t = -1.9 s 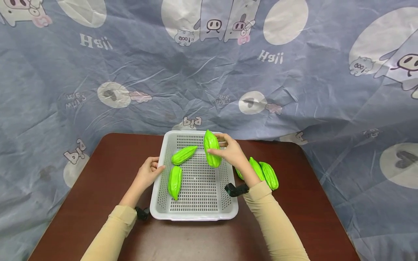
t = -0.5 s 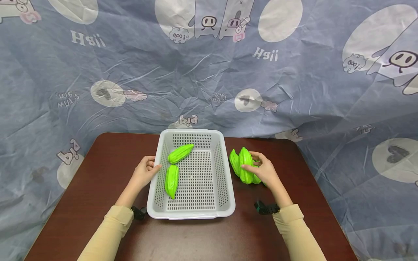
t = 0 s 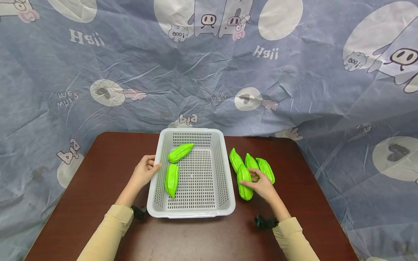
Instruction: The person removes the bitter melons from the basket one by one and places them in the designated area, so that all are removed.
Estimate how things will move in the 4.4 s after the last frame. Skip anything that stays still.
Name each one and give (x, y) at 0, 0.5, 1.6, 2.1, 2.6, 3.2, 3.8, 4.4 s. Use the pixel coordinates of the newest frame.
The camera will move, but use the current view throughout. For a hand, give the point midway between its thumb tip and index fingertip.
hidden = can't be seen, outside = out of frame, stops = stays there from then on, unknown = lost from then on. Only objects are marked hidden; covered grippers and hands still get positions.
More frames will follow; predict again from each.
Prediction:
green bitter melon: (245, 182) (244, 192) stops
right hand: (249, 175) (247, 184) (247, 186) (246, 185) (251, 179) (253, 156) (234, 143) (204, 143)

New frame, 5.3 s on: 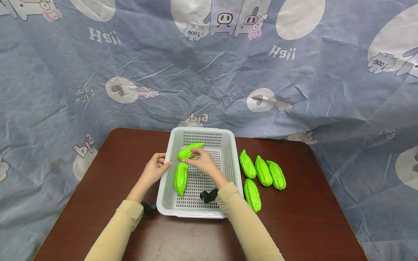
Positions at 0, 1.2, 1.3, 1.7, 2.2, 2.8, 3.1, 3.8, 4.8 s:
green bitter melon: (181, 178) (181, 179) (181, 178) (182, 179) (185, 175) (191, 164) (196, 158) (220, 153) (255, 159)
right hand: (192, 155) (184, 173) (184, 173) (184, 173) (187, 167) (194, 155) (200, 149) (225, 143) (262, 148)

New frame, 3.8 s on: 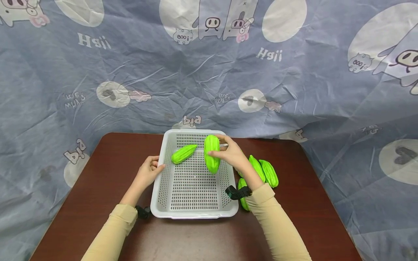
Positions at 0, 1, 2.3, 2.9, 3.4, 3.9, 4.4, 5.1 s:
green bitter melon: (212, 154) (246, 158) (263, 193) (262, 201) (261, 201) (260, 197) stops
right hand: (216, 144) (253, 148) (266, 183) (265, 192) (264, 191) (269, 187) (269, 167) (245, 150)

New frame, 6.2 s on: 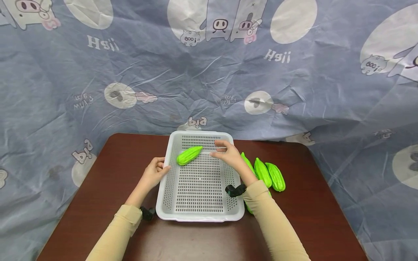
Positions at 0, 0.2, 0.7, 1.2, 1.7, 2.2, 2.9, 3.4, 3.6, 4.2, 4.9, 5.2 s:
right hand: (218, 147) (213, 147) (205, 147) (199, 149) (197, 151) (196, 153) (194, 154) (195, 155) (195, 156) (194, 157) (196, 161) (197, 162)

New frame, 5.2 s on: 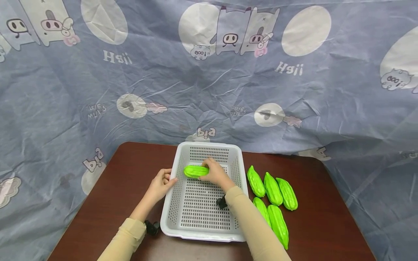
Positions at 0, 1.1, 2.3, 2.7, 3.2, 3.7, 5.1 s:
green bitter melon: (197, 172) (210, 156) (273, 165) (290, 179) (300, 200) (301, 217) (293, 222)
right hand: (204, 173) (217, 160) (280, 170) (297, 182) (308, 202) (308, 219) (302, 225)

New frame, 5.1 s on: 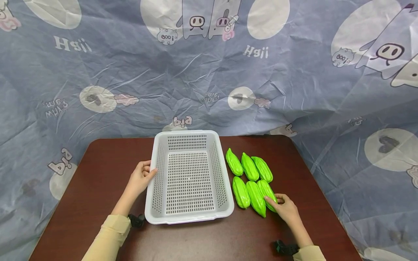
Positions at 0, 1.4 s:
right hand: (276, 197) (254, 166)

